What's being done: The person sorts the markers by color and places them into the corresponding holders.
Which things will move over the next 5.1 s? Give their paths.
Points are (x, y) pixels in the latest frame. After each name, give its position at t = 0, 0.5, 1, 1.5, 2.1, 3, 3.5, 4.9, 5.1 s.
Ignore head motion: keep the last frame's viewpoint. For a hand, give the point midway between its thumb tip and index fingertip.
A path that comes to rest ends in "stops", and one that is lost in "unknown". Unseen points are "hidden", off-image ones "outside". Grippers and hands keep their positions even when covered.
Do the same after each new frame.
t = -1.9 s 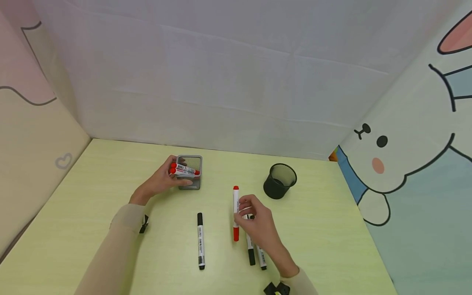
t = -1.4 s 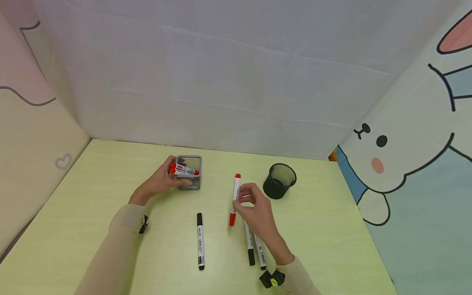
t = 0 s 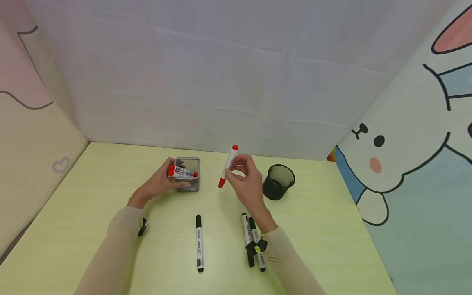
white marker with red cap: (228, 166) (223, 160) (214, 154) (203, 154) (193, 160) (180, 170) stops
right hand: (229, 165) (224, 159) (213, 153) (203, 151) (191, 161) (182, 173) (184, 175) (196, 177) (201, 177)

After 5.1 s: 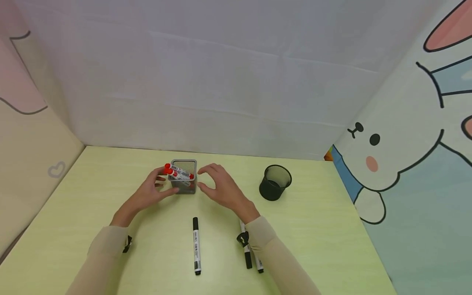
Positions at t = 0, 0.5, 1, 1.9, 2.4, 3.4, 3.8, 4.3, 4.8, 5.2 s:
left hand: (170, 179) (165, 183) (161, 189) (168, 206) (179, 218) (195, 241) (198, 245) (199, 250) stops
right hand: (197, 179) (206, 181) (216, 180) (244, 176) (265, 172) (285, 179) (283, 183) (280, 183) (277, 183) (275, 183)

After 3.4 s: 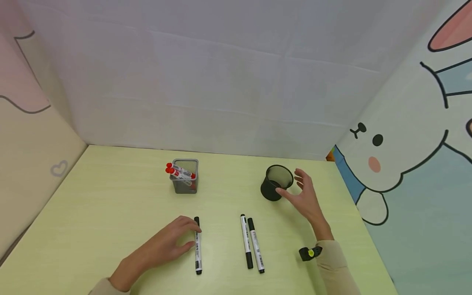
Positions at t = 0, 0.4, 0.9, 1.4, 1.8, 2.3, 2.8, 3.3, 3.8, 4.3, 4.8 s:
white marker with black cap: (198, 245) (198, 245) (200, 245) (202, 246) (202, 246) (203, 247) (204, 242) (209, 236) (214, 228) (221, 215) (229, 204)
left hand: (196, 240) (199, 244) (200, 250) (201, 250) (201, 250) (203, 250) (205, 244) (209, 238) (214, 230) (221, 216) (228, 206)
right hand: (287, 179) (284, 183) (281, 183) (278, 183) stops

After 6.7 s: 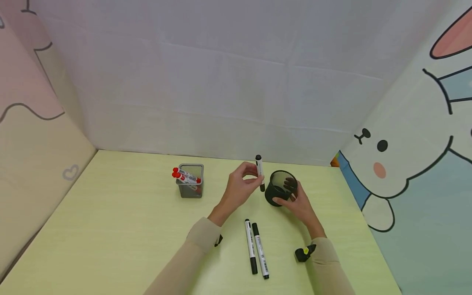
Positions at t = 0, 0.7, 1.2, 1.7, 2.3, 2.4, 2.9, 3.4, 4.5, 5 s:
white marker with black cap: (260, 173) (274, 168) (278, 174) (275, 179) (277, 185) stops
left hand: (260, 174) (273, 169) (278, 176) (275, 180) (273, 181) (273, 181) (269, 182) (264, 186) (254, 202) (249, 211)

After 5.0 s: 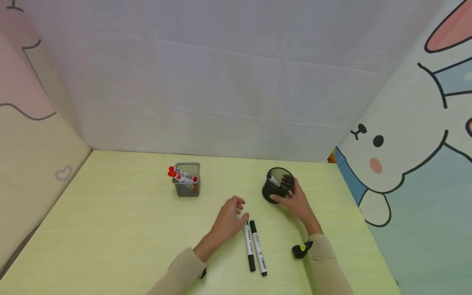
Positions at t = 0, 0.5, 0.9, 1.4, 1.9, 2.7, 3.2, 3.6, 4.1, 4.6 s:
white marker with black cap: (249, 243) (249, 243) (249, 243) (248, 244) (246, 243) (245, 242) (245, 236) (248, 229) (252, 218) (254, 206)
left hand: (246, 209) (243, 220) (246, 227) (247, 228) (246, 228) (247, 229) (247, 223) (248, 215) (251, 207) (253, 197)

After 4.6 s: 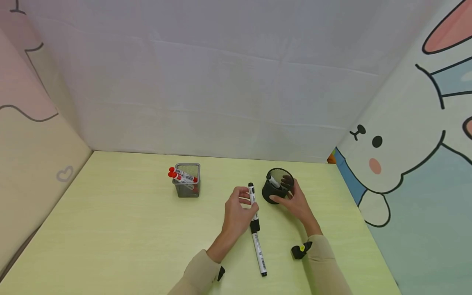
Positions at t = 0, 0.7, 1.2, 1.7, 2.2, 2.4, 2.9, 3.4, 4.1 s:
white marker with black cap: (254, 206) (261, 189) (263, 176) (267, 173) (270, 174) (271, 175) (272, 179) stops
left hand: (252, 197) (259, 182) (260, 172) (262, 167) (265, 167) (267, 169) (267, 172) (267, 175) (268, 177)

